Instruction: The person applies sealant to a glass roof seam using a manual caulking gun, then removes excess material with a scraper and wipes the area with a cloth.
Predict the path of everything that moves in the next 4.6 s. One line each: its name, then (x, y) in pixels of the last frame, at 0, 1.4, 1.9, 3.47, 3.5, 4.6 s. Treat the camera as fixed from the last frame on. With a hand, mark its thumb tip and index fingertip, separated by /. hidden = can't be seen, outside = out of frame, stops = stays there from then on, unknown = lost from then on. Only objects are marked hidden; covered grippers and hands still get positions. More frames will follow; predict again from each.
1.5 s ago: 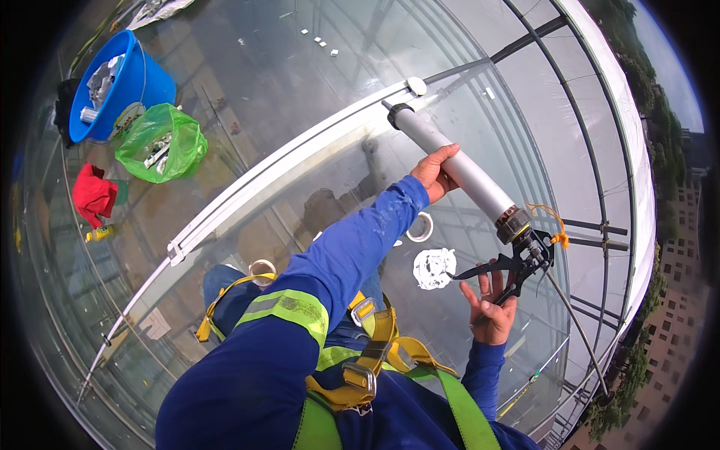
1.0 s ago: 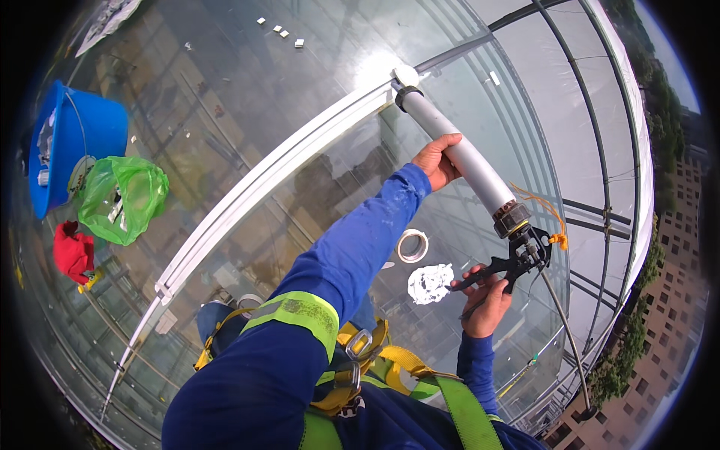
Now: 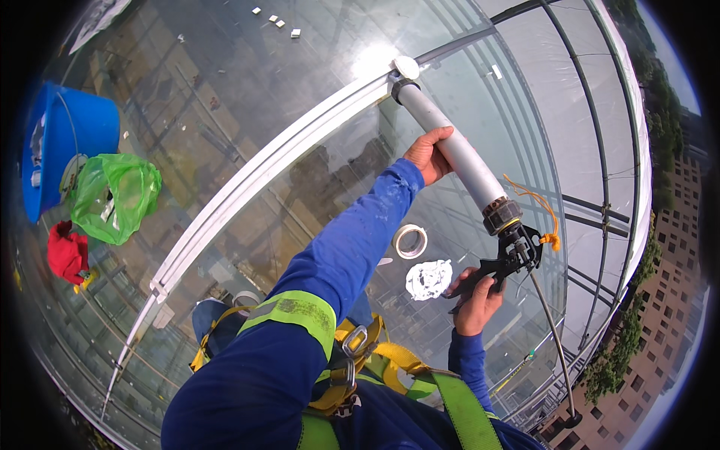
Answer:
silver caulking gun: (481, 182) (450, 213) (436, 224) (371, 275) (370, 276) (335, 279)
left hand: (448, 128)/(454, 131) (407, 159)/(420, 157) (383, 173)/(400, 168) (310, 226)/(328, 215) (309, 226)/(326, 216) (274, 238)/(290, 226)
right hand: (489, 274)/(484, 262) (487, 302)/(460, 294) (472, 311)/(450, 307) (419, 360)/(406, 334) (418, 360)/(405, 334) (406, 364)/(396, 345)

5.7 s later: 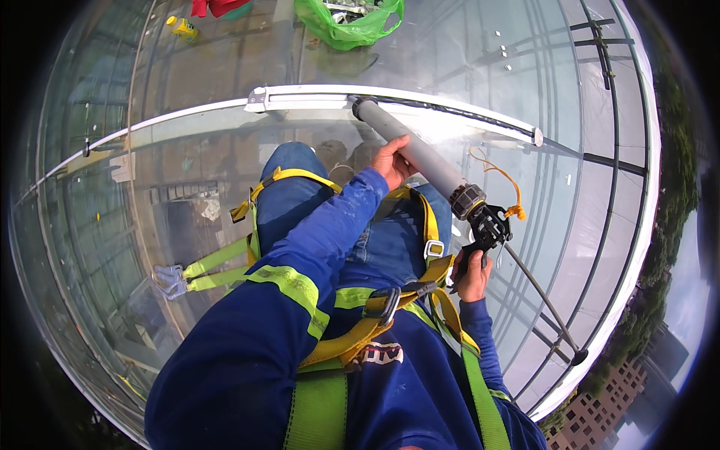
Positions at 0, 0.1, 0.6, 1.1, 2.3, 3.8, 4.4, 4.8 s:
silver caulking gun: (447, 180) (443, 178) (425, 168) (410, 154) (372, 136) (442, 188) (461, 209) (470, 211)
left hand: (405, 135)/(412, 137) (398, 133)/(405, 135) (376, 127)/(383, 128) (355, 120)/(363, 119) (313, 108)/(321, 107) (403, 140)/(405, 141) (434, 157)/(433, 159) (450, 162)/(448, 164)
right hand: (480, 250)/(457, 255) (477, 248)/(454, 247) (468, 238)/(446, 237) (453, 219)/(433, 227) (444, 195)/(404, 207) (479, 257)/(444, 264) (481, 277)/(450, 277) (484, 280)/(454, 279)

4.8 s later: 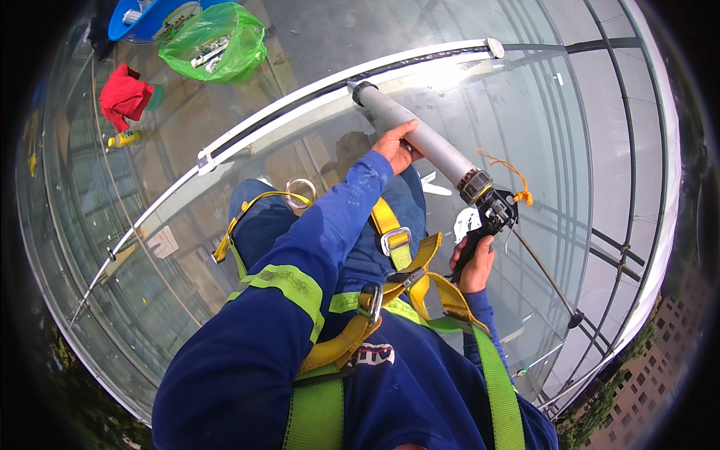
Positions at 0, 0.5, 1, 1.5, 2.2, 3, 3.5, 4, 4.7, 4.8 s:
silver caulking gun: (454, 165) (470, 157) (490, 145) (504, 137) (520, 127) (528, 124) (545, 106) (513, 117) (125, 306) (132, 309)
left hand: (413, 121)/(418, 122) (432, 114)/(434, 116) (455, 105)/(455, 109) (476, 99)/(474, 103) (495, 93)/(493, 95) (509, 90)/(504, 92) (516, 75)/(514, 80) (441, 92)/(441, 99) (99, 306)/(98, 317) (107, 308)/(103, 316)
right hand: (490, 238)/(462, 243) (505, 228)/(474, 223) (507, 215)/(478, 219) (515, 208)/(485, 204) (526, 193)/(497, 188) (516, 179)/(533, 191) (544, 167)/(571, 169) (545, 190)/(573, 174) (202, 183)/(209, 171) (216, 199)/(216, 183)

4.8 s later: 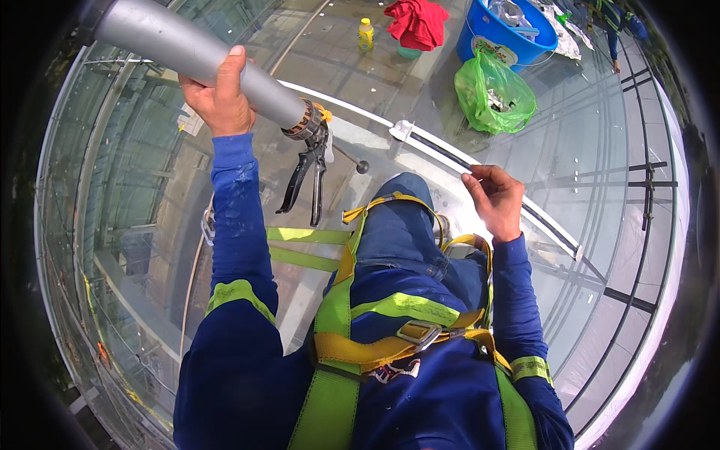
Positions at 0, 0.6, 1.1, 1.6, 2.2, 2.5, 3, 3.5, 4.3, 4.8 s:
silver caulking gun: (270, 98) (572, 384) (438, 392) (456, 390) hidden hidden hidden hidden hidden hidden
small metal scraper: (502, 303) (502, 303) (502, 303) (502, 303) (502, 303) (509, 305) (584, 169) (543, 43) (537, 36) (538, 40)
blue plastic bucket: (505, 32) (505, 32) (505, 32) (505, 32) (505, 32) (505, 32) (492, 27) (495, 34) (501, 50) (499, 51)
green plastic bag of scraps: (495, 96) (495, 96) (495, 96) (495, 96) (495, 96) (495, 96) (495, 96) (493, 92) (467, 90) (467, 90)
left hand: (240, 48)/(207, 45) (539, 253)/(547, 230) (414, 202)/(418, 182) (418, 205)/(416, 187) (465, 75)/(461, 65) (513, 37)/(512, 32) (486, 19)/(457, 10) (450, 75)/(443, 76) (505, 26)/(499, 19) (509, 11)/(506, 11)
right hand: (466, 175)/(474, 168) (565, 372)/(587, 372) (422, 379)/(428, 393) (479, 321)/(490, 320) (475, 309)/(487, 309) (477, 324)/(487, 325) (554, 213)/(557, 211) (533, 59)/(537, 53) (521, 65)/(527, 62) (520, 63)/(527, 63)

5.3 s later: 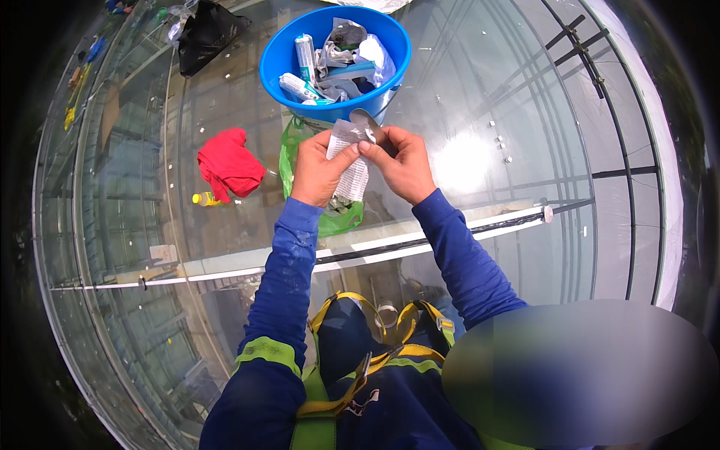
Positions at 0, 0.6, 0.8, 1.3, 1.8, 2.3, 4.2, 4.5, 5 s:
small metal scraper: (369, 126) (410, 370) (419, 348) (340, 266) (317, 264) (358, 256) (537, 216) (540, 214) (546, 212)
white printed wiping sheet: (349, 161) (367, 309) (329, 305) (337, 310) (337, 315) (331, 312) (323, 311) stops
left hand: (358, 148)/(360, 138) (371, 333)/(380, 327) (322, 314)/(328, 307) (328, 313)/(326, 315) (326, 311)/(324, 312) (326, 309)/(324, 310) (328, 302)/(315, 301) stops
right hand: (361, 147)/(364, 139) (424, 364)/(403, 368) (412, 357)/(404, 343) (339, 274)/(345, 269) (319, 270)/(325, 268) (358, 262)/(365, 264) (535, 223)/(540, 226) (538, 220)/(542, 222) (544, 222)/(544, 222)

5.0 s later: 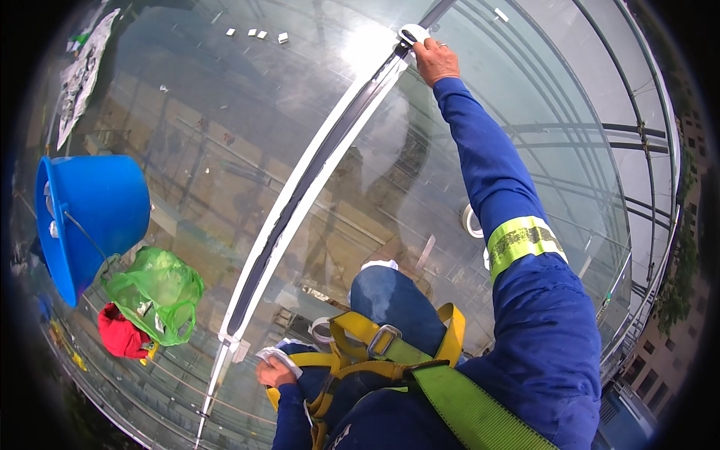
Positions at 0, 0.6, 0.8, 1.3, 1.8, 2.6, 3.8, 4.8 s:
silver caulking gun: hidden hidden hidden hidden (535, 344) (535, 344) (475, 294) (455, 271)
small metal scraper: (408, 39) (376, 79) (384, 70) (411, 97) (439, 323) (469, 258) stops
white printed wiping sheet: (280, 360) (280, 360) (280, 360) (279, 335) (405, 282) (460, 254) stops
left hand: (270, 356)/(268, 361) (269, 356)/(269, 360) (268, 356)/(268, 361) (269, 335)/(272, 329) (405, 358)/(428, 321) (409, 301)/(409, 281) (369, 248)/(383, 232) (363, 201)/(381, 192)
right hand: (420, 53)/(420, 53) (387, 84)/(396, 81) (393, 74)/(405, 73) (425, 118)/(434, 113) (440, 327)/(437, 317) (502, 289)/(520, 284) (541, 344)/(542, 290) (544, 336)/(527, 296)

